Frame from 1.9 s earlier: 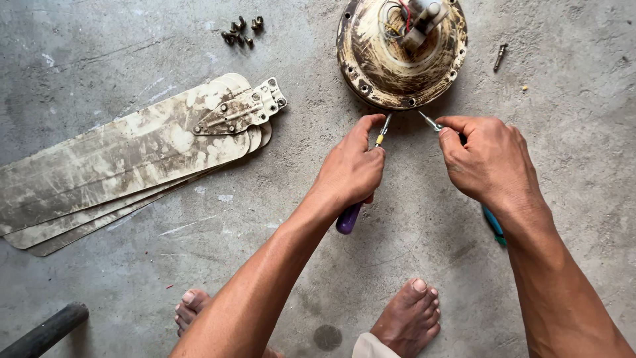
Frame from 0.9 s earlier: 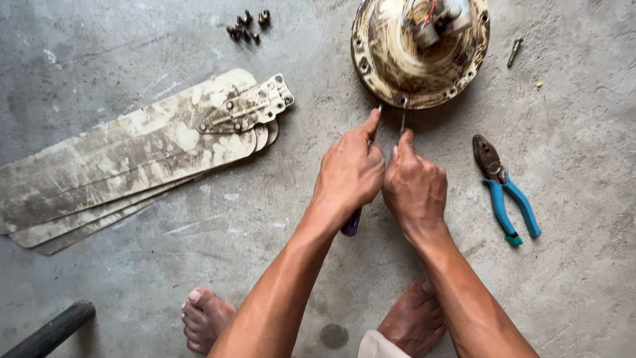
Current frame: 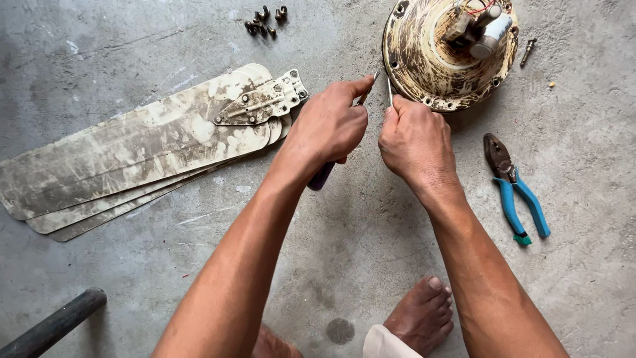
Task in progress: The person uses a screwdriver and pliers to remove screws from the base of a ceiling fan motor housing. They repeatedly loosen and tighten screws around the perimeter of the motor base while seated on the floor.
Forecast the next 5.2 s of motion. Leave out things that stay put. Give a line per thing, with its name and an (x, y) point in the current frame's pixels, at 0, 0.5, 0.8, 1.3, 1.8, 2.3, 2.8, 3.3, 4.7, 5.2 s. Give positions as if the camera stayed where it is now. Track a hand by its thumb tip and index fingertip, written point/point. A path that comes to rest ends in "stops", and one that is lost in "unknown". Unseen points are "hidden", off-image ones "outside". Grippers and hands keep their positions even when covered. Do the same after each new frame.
round worn ceiling fan motor housing: (450, 46) (444, 42) (440, 43) (449, 45) (451, 49) (446, 44) (447, 42) (424, 51) (466, 47) (459, 44)
purple-handled screwdriver: (344, 131) (331, 102) (327, 96) (341, 123) (370, 152) (374, 153) hidden hidden (339, 98) (329, 93)
small green tester screwdriver: (393, 109) (392, 108) (391, 111) (406, 156) (465, 143) (458, 131) (454, 137) (462, 128) (422, 117) (495, 128)
left hand: (349, 116)/(366, 75) (346, 84)/(369, 69) (342, 80)/(356, 88) (360, 101)/(381, 84) (380, 133)/(396, 100) (378, 134)/(395, 103) (395, 130)/(396, 119) (418, 151)/(427, 125) (362, 74)/(357, 86) (358, 78)/(363, 80)
right hand: (393, 106)/(391, 120) (393, 107)/(391, 123) (391, 108)/(391, 130) (413, 156)/(411, 147) (469, 138)/(461, 140) (457, 121)/(452, 119) (459, 132)/(456, 140) (460, 131)/(471, 117) (425, 110)/(437, 133) (512, 125)/(546, 139)

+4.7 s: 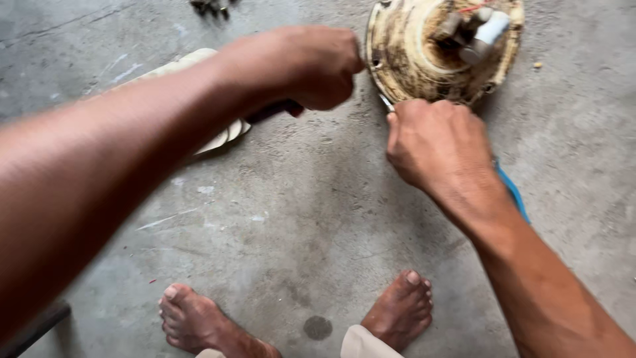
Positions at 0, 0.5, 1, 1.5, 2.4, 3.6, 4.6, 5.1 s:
round worn ceiling fan motor housing: (444, 45) (437, 40) (448, 21) (423, 36) stops
purple-handled screwdriver: (303, 96) (291, 91) (289, 89) (299, 20) (319, 35) (331, 13) (380, 24) (358, 8)
small green tester screwdriver: (396, 114) (479, 131) (488, 92) (508, 85) (398, 183) (410, 194) stops
blue-handled pliers: (505, 181) (505, 181) (505, 181) (505, 181) (505, 181) (510, 183) (420, 44) (383, 33)
left hand: (327, 71)/(324, 82) (323, 75)/(330, 74) (319, 84)/(293, 106) (339, 20)/(304, 39) (326, 41)/outside (351, 18)/(349, 14) (391, 39)/(387, 18) (371, 11)/(380, 3)
right hand: (398, 113)/(410, 137) (490, 138)/(525, 154) (488, 121)/(506, 107) (512, 107)/(528, 91) (403, 195)/(417, 181) (492, 217)/(539, 184) (415, 144)/(486, 87) (458, 148)/(518, 82)

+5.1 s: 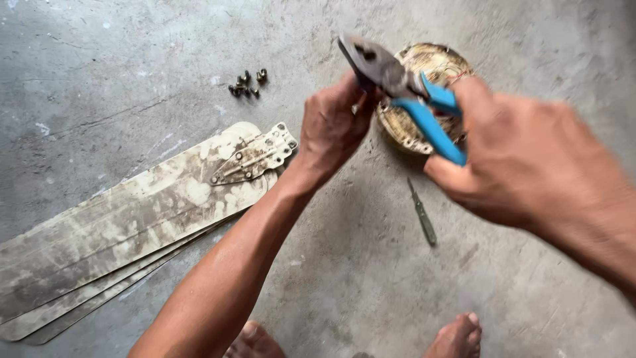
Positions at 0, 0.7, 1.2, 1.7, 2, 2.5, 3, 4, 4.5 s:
purple-handled screwdriver: (366, 84) (364, 82) (346, 84) (324, 87) (316, 86) (321, 89) (327, 92) stops
blue-handled pliers: (417, 97) (529, 75) (524, 96) (428, 122) (246, 100) (116, 103) (287, 113) (262, 157) (226, 209)
left hand: (378, 85)/(378, 79) (382, 83)/(373, 82) (365, 78)/(358, 74) (330, 83)/(338, 80) (335, 92)/(339, 91) (323, 91)/(332, 84) (336, 84)/(340, 77) (343, 105)/(349, 94) (348, 104)/(357, 101)
right hand: (459, 163)/(486, 117) (447, 147)/(475, 102) (503, 132)/(552, 110) (437, 166)/(455, 118) (314, 153)/(326, 61) (190, 107)/(157, 49) (291, 121)/(290, 72) (275, 197)/(274, 191) (261, 247)/(238, 228)

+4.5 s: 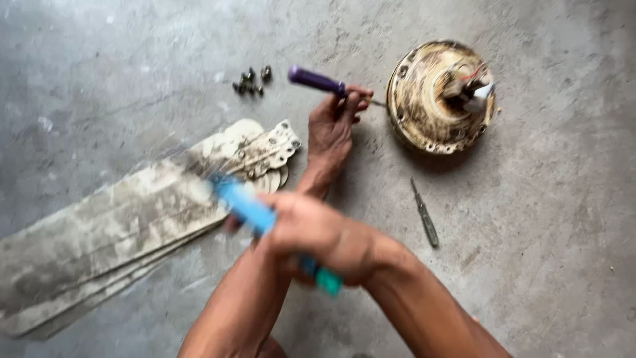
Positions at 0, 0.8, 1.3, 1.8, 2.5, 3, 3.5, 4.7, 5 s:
round worn ceiling fan motor housing: (440, 97) (440, 97) (440, 97) (440, 97) (443, 85) (435, 97) (438, 97) (431, 91) (429, 92)
purple-handled screwdriver: (338, 88) (351, 95) (346, 100) (354, 101) (337, 103) (328, 109) (330, 113) (333, 111) (340, 134)
blue-handled pliers: (243, 204) (250, 161) (410, 144) (507, 188) (496, 187) stops
left hand: (358, 98)/(368, 95) (366, 109)/(372, 104) (366, 111)/(374, 104) (385, 122)/(353, 87) (357, 103)/(314, 112) (342, 111)/(306, 119) (343, 112)/(307, 125) (349, 105)/(310, 121) (353, 128)/(332, 153)
right hand: (276, 243)/(252, 223) (262, 184)/(219, 186) (408, 175)/(383, 154) (469, 194)/(526, 174) (443, 159)/(505, 63) (429, 170)/(500, 97) (424, 172)/(499, 107) (440, 165)/(468, 68) (431, 165)/(462, 74)

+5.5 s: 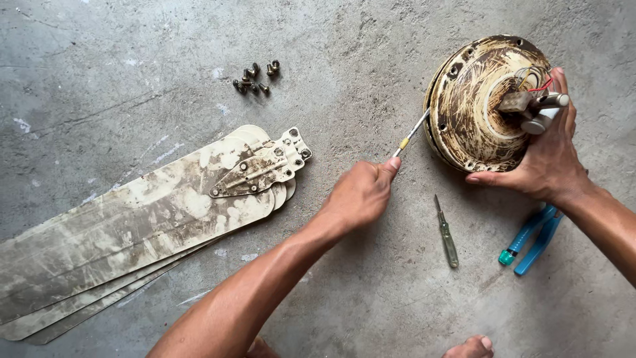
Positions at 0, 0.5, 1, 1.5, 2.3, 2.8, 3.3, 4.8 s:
round worn ceiling fan motor housing: (490, 103) (472, 96) (528, 112) (502, 102) (501, 118) (483, 104) (478, 99) (469, 102)
purple-handled screwdriver: (388, 165) (448, 223) (506, 229) (552, 181) (522, 188) (523, 195) (548, 202) (497, 213)
left hand: (397, 162)/(380, 201) (469, 251)/(460, 238) (477, 207)/(445, 162) (477, 141)/(547, 31) (488, 133)/(559, 29) (492, 115)/(482, 18) (491, 90)/(472, 20) (480, 103)/(485, 43)
right hand: (473, 188)/(521, 88) (498, 183)/(525, 139) (502, 218)/(478, 217) (547, 180)/(533, 168) (514, 198)/(497, 182) (512, 188)/(505, 170) (545, 203)/(538, 181) (498, 209)/(497, 188)

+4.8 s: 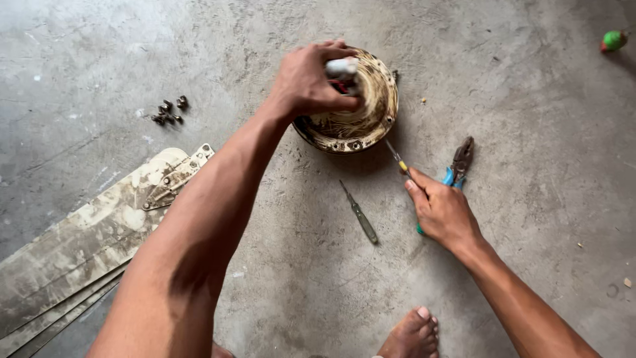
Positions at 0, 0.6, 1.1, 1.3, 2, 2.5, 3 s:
purple-handled screwdriver: (415, 186) (390, 206) (432, 219) (417, 191) (433, 162) (428, 155) (426, 164)
right hand: (410, 181)/(412, 165) (382, 197)/(373, 186) (428, 227)/(430, 199) (414, 208)/(414, 187) (437, 170)/(441, 168) (424, 159)/(428, 156) (424, 162)/(424, 161)

